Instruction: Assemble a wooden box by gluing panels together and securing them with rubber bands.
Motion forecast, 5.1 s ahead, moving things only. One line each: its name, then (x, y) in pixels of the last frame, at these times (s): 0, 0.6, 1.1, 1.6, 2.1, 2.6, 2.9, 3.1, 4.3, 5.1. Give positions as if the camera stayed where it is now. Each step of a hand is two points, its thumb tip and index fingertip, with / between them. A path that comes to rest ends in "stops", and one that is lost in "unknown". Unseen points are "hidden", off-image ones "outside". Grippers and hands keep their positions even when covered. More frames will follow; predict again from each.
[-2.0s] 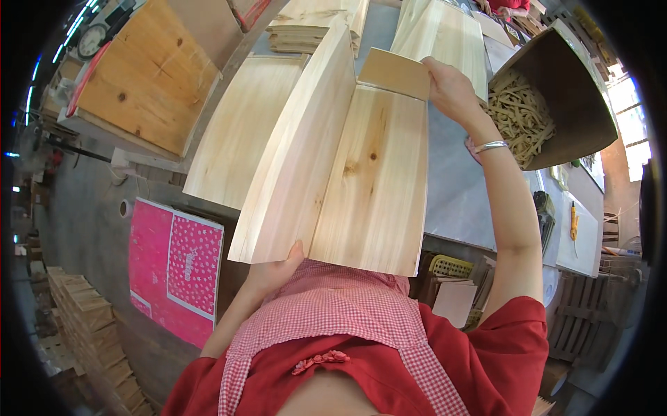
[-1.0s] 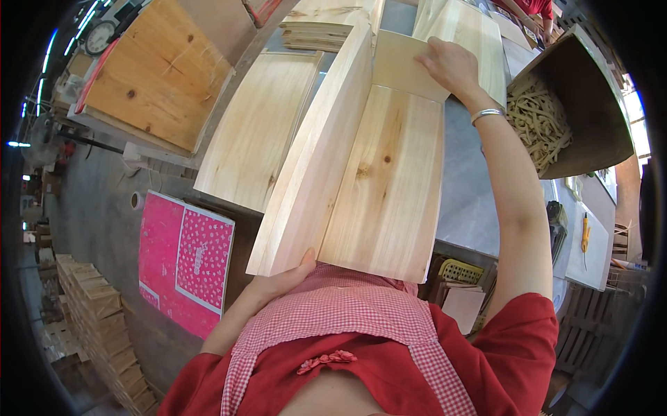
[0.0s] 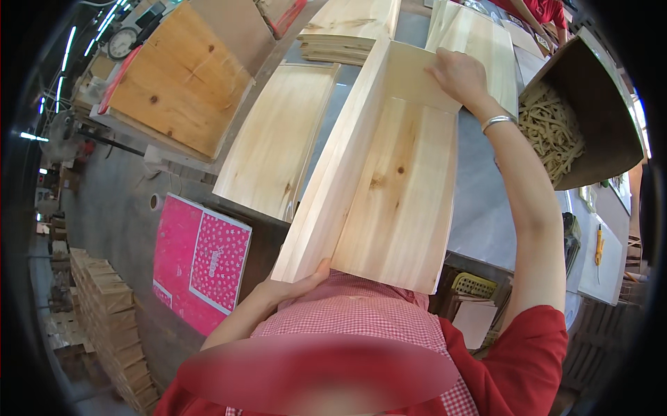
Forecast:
wooden side panel: (336, 166) (335, 159) (341, 154) (343, 156) (334, 165) (340, 168) (345, 167) (358, 164) (369, 171) (331, 189)
thin square plywood sheet: (419, 76) (429, 76) (429, 76) (429, 76) (429, 76) (423, 74) (429, 75) (436, 78) (429, 74) (402, 100)
cross-braced wooden side panel: (482, 47) (482, 47) (486, 39) (529, 15) (559, 209) (492, 213) (484, 209) (481, 203) (479, 188) (473, 207)
left hand: (328, 268)/(321, 250) (325, 253)/(320, 227) (327, 256)/(320, 234) (331, 271)/(326, 227) (369, 45)/(365, 31) (413, 50)/(412, 35) (392, 42)/(386, 49) (401, 43)/(397, 44) (409, 43)/(402, 42) (242, 172)/(251, 163)
right hand: (431, 67)/(444, 62) (471, 77)/(477, 85) (499, 64)/(489, 66) (575, 68)/(573, 64) (531, 301)/(550, 292) (478, 291)/(494, 279) (473, 286)/(491, 273) (470, 285)/(485, 272) (461, 287)/(478, 269) (540, 271)/(557, 237)

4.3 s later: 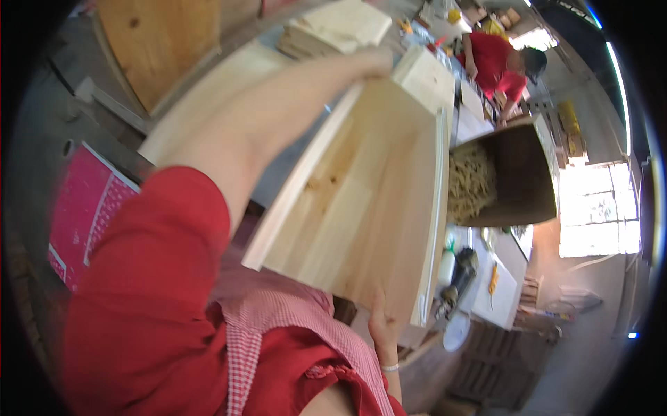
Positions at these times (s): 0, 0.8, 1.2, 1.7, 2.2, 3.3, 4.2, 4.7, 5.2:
wooden side panel: (302, 175) (300, 182) (300, 182) (300, 182) (306, 173) (257, 238) (256, 249) (255, 254) (256, 242)
knotted wooden panel: (328, 203) (328, 203) (328, 203) (328, 203) (328, 203) (298, 247) (301, 261) (297, 267) (307, 254)
thin square plywood sheet: (391, 109) (388, 128) (388, 128) (388, 128) hidden hidden hidden hidden hidden
cross-braced wooden side panel: (406, 213) (404, 227) (404, 227) (404, 227) (404, 227) (360, 302) (373, 295) (369, 299) (378, 290)
framed wooden panel: (203, 104) (220, 106) (271, 50) (449, 152) (416, 179) (380, 179) (365, 191) (356, 203) (344, 221)
left hand: (382, 76)/(375, 73) (182, 140)/(191, 133) (218, 159)/(225, 106) (421, 270)/(429, 252) (280, 262)/(286, 197) (268, 248)/(279, 206) (252, 244)/(261, 201) (245, 246)/(257, 204) (242, 234)/(261, 201)
right hand: (376, 293)/(392, 280) (454, 284)/(468, 261) (443, 324)/(469, 315) (464, 289)/(469, 278) (418, 294)/(421, 266) (386, 277)/(390, 258) (398, 310)/(432, 290) (396, 311)/(426, 296) (415, 313)/(434, 291)

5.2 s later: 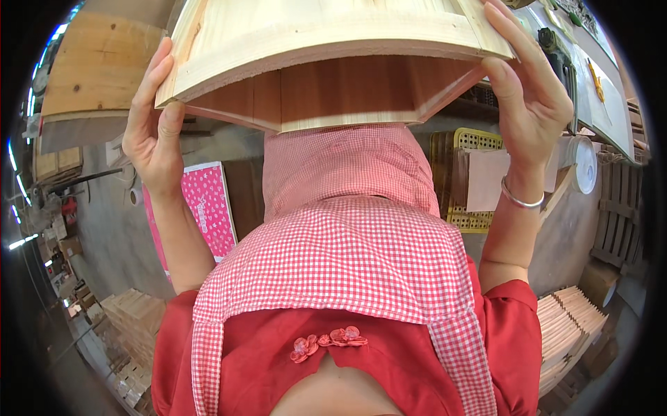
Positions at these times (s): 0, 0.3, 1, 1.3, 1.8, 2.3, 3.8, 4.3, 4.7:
wooden side panel: (238, 102) (244, 93) (257, 107) (242, 103) (244, 96) (233, 106) hidden hidden hidden
knotted wooden panel: (349, 96) (367, 85) (375, 99) (371, 92) (377, 90) (359, 86) hidden (339, 107) (335, 102)
cross-braced wooden side panel: (448, 85) (457, 81) (434, 106) (434, 88) (435, 85) (447, 108) hidden hidden hidden
framed wooden panel: (328, 21) (343, 10) (321, 5) (313, 17) (321, 10) outside outside outside hidden
pink rag: outside outside outside (470, 108) (428, 146) (488, 29) (484, 31) (484, 31) hidden
tan rubber band: hidden hidden hidden hidden hidden hidden hidden outside (195, 71)
left hand: (177, 95)/(167, 56) (175, 88)/(167, 51) (167, 102)/(160, 68) (157, 104)/(150, 67) (161, 98)/(154, 61) (182, 110)/(174, 71) outside outside (192, 94)/(151, 70)
right hand: (492, 60)/(496, 16) (457, 100)/(455, 95) outside (458, 104)/(469, 98) (422, 147)/(428, 149) (490, 27)/(500, 17) outside outside (263, 16)/outside

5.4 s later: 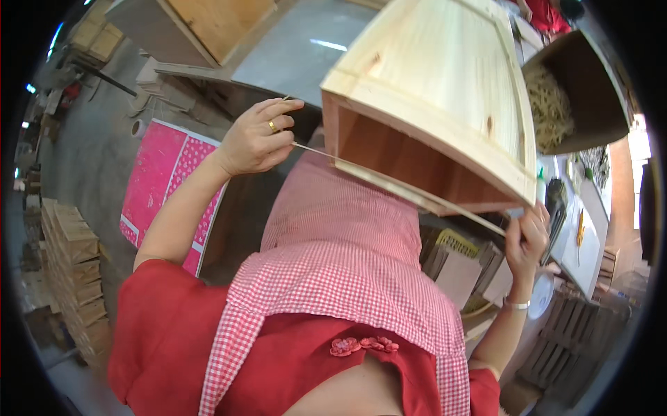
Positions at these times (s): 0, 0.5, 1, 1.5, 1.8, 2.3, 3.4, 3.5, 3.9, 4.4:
wooden side panel: (339, 130) (314, 132) (325, 124) (341, 107) (341, 107) hidden hidden hidden (351, 119) (360, 120)
knotted wooden panel: (391, 161) (388, 172) (396, 159) hidden hidden hidden hidden hidden (428, 164) (431, 163)
cross-braced wooden side panel: (479, 194) (476, 203) (471, 186) hidden hidden hidden hidden hidden (451, 191) (468, 184)
framed wooden panel: (443, 83) (428, 99) (429, 66) (425, 55) (432, 65) (454, 88) (414, 77) (417, 72) (423, 66) (438, 60)
tan rubber band: (401, 187) (427, 110) (424, 93) (411, 107) (439, 42) (445, 42) (463, 30) stops
tan rubber band: hidden hidden hidden hidden hidden hidden hidden (555, 92) (530, 91) (591, 49)
left hand: (289, 142)/(287, 139) (294, 169)/(308, 160) (305, 133)/(318, 124) (516, 177)/(536, 166) (518, 185)/(534, 169) (383, 97)/(387, 42) (294, 99)/(306, 70) (300, 96)/(312, 67) (313, 85)/(329, 55) (355, 93)/(336, 5)
right hand: (518, 217)/(519, 226) (469, 224)/(471, 220) (484, 157)/(495, 143) (515, 145)/(520, 141) (525, 58)/(528, 64) (502, 54)/(501, 41) (527, 102)/(532, 106) (546, 84)/(544, 90) (533, 87)/(531, 94) (565, 45)/(562, 52)

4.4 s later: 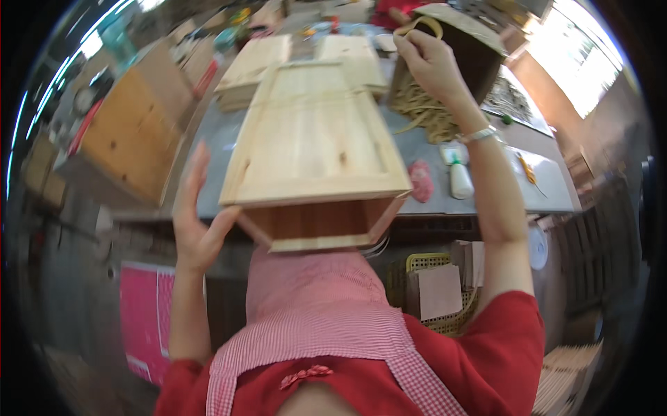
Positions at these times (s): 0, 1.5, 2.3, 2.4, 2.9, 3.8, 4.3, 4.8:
wooden side panel: (255, 224) (253, 211) (274, 229) (283, 229) (271, 176) (249, 13) (236, 17) (221, 23)
knotted wooden panel: (318, 227) (314, 217) (320, 235) (325, 230) hidden hidden outside (274, 11)
cross-braced wooden side panel: (384, 215) (397, 199) (396, 222) (396, 221) hidden hidden hidden (351, 77)
framed wooden panel: (313, 130) (347, 142) (324, 143) (320, 140) (291, 103) (283, 105) (300, 98) (288, 94)
tan rubber band: (313, 97) hidden (319, 97) (319, 101) (296, 68) (283, 144) (296, 141) (299, 137)
tan rubber band: (420, 26) (337, 151) (338, 192) (341, 188) (319, 226) hidden hidden hidden
left hand: (241, 208)/(205, 150) (247, 255)/(253, 240) (284, 96)/(275, 109) (288, 96)/(276, 109) (253, 46)/(239, 68) (244, 125)/(232, 121) (246, 131)/(239, 124) (175, 65)/(164, 34)
right hand: (395, 46)/(399, 53) (395, 229)/(395, 226) (359, 85)/(370, 96) (357, 90)/(368, 97) (383, 35)/(382, 41) (358, 119)/(373, 93) (361, 125)/(372, 105) (365, 110)/(360, 124)

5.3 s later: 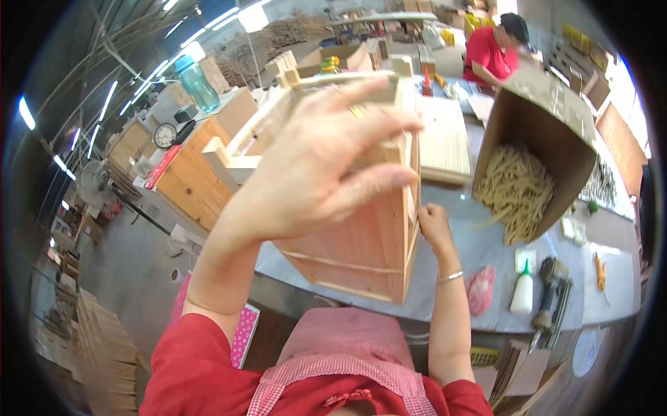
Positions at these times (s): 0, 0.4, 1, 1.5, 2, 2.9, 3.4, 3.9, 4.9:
thin square plywood sheet: hidden hidden hidden (385, 252) (383, 257) (520, 189) hidden (240, 94) (321, 73)
cross-braced wooden side panel: (412, 198) (415, 237) (324, 189) (282, 168) (278, 164) (374, 214) (382, 173) (391, 121) (391, 121)
framed wooden panel: (349, 239) (313, 265) (271, 239) (259, 231) (248, 231) (293, 222) (329, 236) stops
tan rubber band: (342, 264) (342, 264) (281, 184) (257, 151) (252, 153) (312, 241) (338, 262) stops
tan rubber band: hidden hidden hidden (373, 221) (371, 218) (393, 274) hidden hidden hidden
left hand: (397, 173)/(412, 118) (430, 190)/(426, 137) unknown
right hand: (422, 206)/(424, 218) (432, 185)/(426, 187) (437, 280)/(436, 286) (398, 242)/(409, 228) (383, 241)/(388, 216) (564, 217)/(567, 209) unknown

